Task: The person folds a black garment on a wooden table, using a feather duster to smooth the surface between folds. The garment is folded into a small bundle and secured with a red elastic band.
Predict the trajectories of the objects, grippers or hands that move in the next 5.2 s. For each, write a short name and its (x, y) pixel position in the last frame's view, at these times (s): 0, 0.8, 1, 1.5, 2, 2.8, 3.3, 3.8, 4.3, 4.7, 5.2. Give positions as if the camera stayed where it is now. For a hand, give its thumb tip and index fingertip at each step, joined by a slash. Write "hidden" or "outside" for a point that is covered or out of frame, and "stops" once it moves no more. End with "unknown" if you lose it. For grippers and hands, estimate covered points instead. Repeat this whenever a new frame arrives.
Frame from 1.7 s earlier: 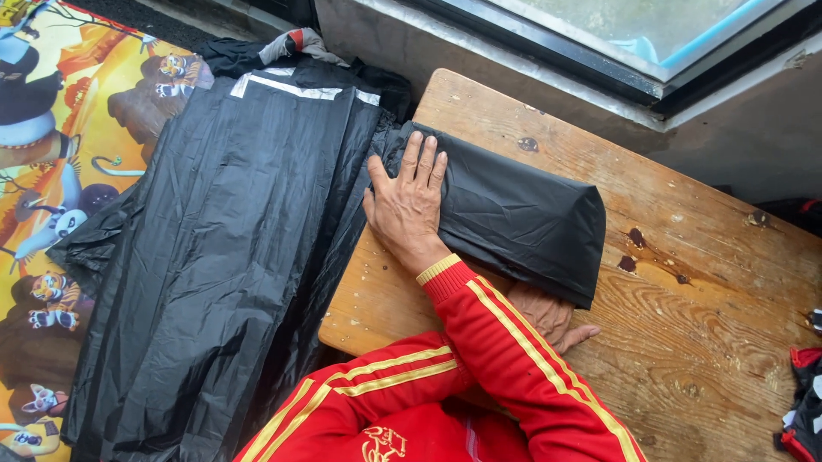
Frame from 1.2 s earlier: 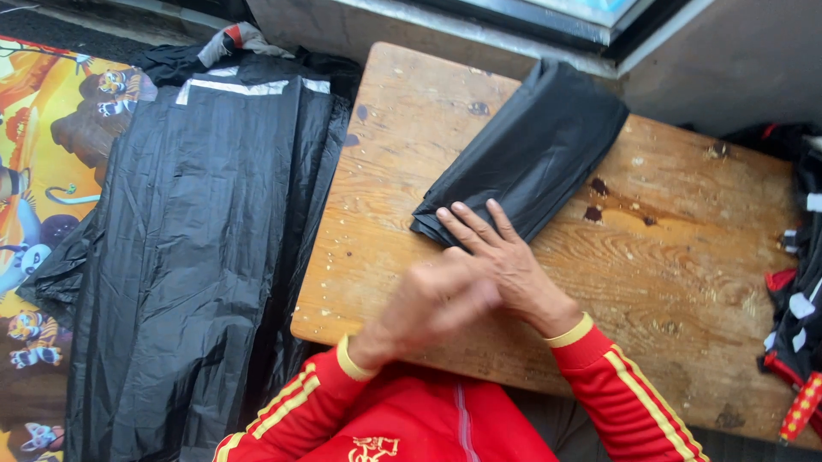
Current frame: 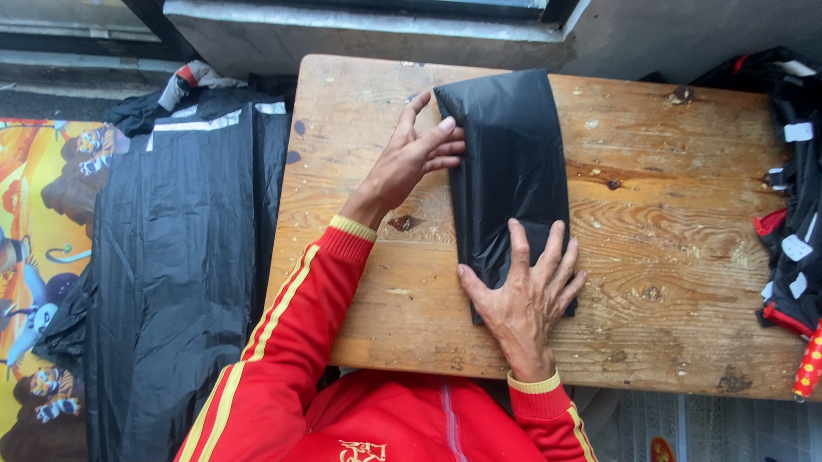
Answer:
black folded garment: (510, 186) (509, 191) (508, 199) (503, 193) (497, 208) (473, 270) (531, 197) (475, 201) (476, 204) (472, 216) (491, 238)
left hand: (450, 125)/(429, 97) (551, 119)/(543, 65) (546, 136)/(542, 78) (549, 138)/(544, 78) (531, 123)/(512, 67) (500, 174)/(509, 108) (465, 181)/(491, 169) (433, 217)/(393, 173) (436, 257)/(429, 211) (428, 370)/(446, 287) (398, 374)/(456, 320)
right hand: (458, 270)/(515, 223) (465, 271)/(511, 225) (463, 279)/(514, 228) (498, 262)/(527, 216) (501, 294)/(554, 243) (488, 258)/(524, 232) (485, 220)/(517, 172) (542, 239)/(562, 202) (465, 287)/(494, 236) (446, 372)/(470, 288) (493, 361)/(479, 334)

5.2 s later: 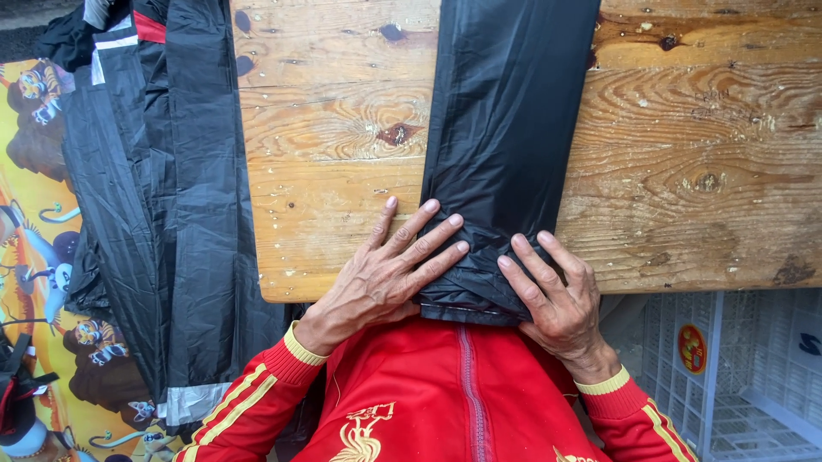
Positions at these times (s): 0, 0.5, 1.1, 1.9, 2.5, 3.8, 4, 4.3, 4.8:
black folded garment: (503, 141) (511, 165) (505, 149) (498, 150) (507, 159) (511, 150) (492, 139) (502, 112) (520, 21)
left hand: (409, 306)/(467, 247) (427, 275)/(476, 259) (465, 210)/(452, 202) (485, 186)/(480, 178) (467, 197)/(455, 166) (490, 87)/(466, 117) (473, 83)/(440, 78) (478, 99)/(442, 66) outside
right hand: (513, 287)/(495, 261) (532, 296)/(511, 273) (527, 195)/(550, 185) (514, 251)/(500, 236) (489, 274)/(487, 236) (555, 129)/(624, 53) (491, 117)/(535, 57) (545, 67)/(555, 42) outside

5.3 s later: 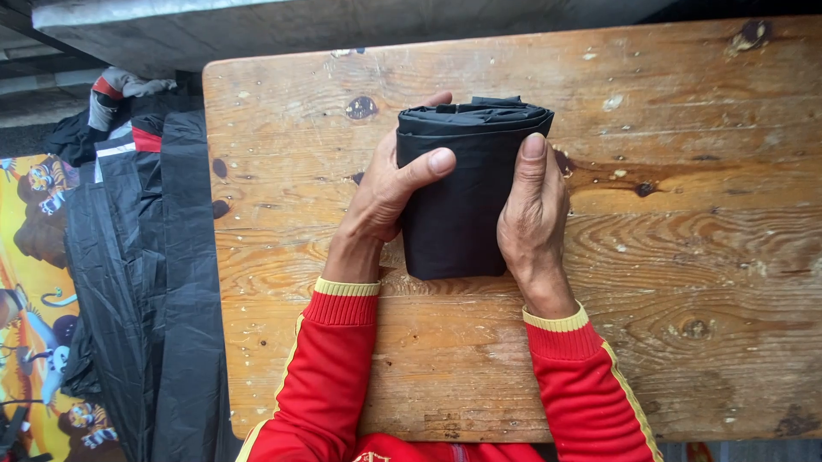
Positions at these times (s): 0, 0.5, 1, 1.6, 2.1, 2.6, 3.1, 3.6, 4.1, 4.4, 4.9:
black folded garment: (467, 190) (473, 196) (487, 177) (494, 173) (496, 174) (481, 200) (467, 215) (475, 192) (472, 199) (497, 224) outside
left hand: (453, 148)/(445, 94) (445, 153)/(461, 107) (471, 237)/(469, 140) (472, 267)/(440, 104) (482, 213)/(455, 109) (474, 176)/(468, 152) (429, 137)/(444, 129) (479, 198)/(426, 87) (457, 165)/(434, 98) (470, 171)/(462, 130) (802, 340)/(765, 262)
right hand: (538, 143)/(512, 137) (543, 136)/(539, 181) (571, 132)/(551, 176) (574, 130)/(539, 151) (581, 136)/(551, 160) (551, 140)/(516, 160) (516, 138)/(511, 194) (540, 125)/(516, 137) (540, 142)/(517, 168) (588, 163)/(562, 147) outside

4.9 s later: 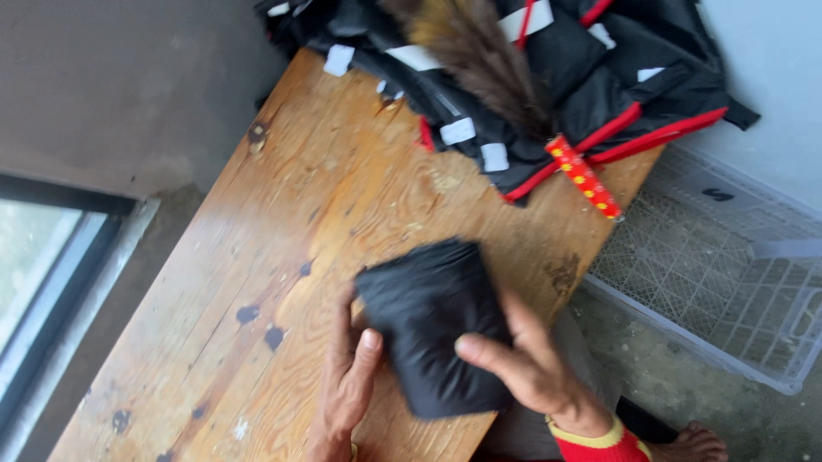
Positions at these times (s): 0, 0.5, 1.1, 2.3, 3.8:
black folded garment: (434, 327) (594, 208) (583, 204) outside outside
black pouch with red zipper: (507, 26) (507, 26) outside outside (241, 434)
left hand: (370, 336)/(365, 276) (577, 116)/(582, 103) outside outside outside
right hand: (467, 334)/(464, 259) (618, 216)/(636, 170) (601, 212)/(622, 173) outside outside

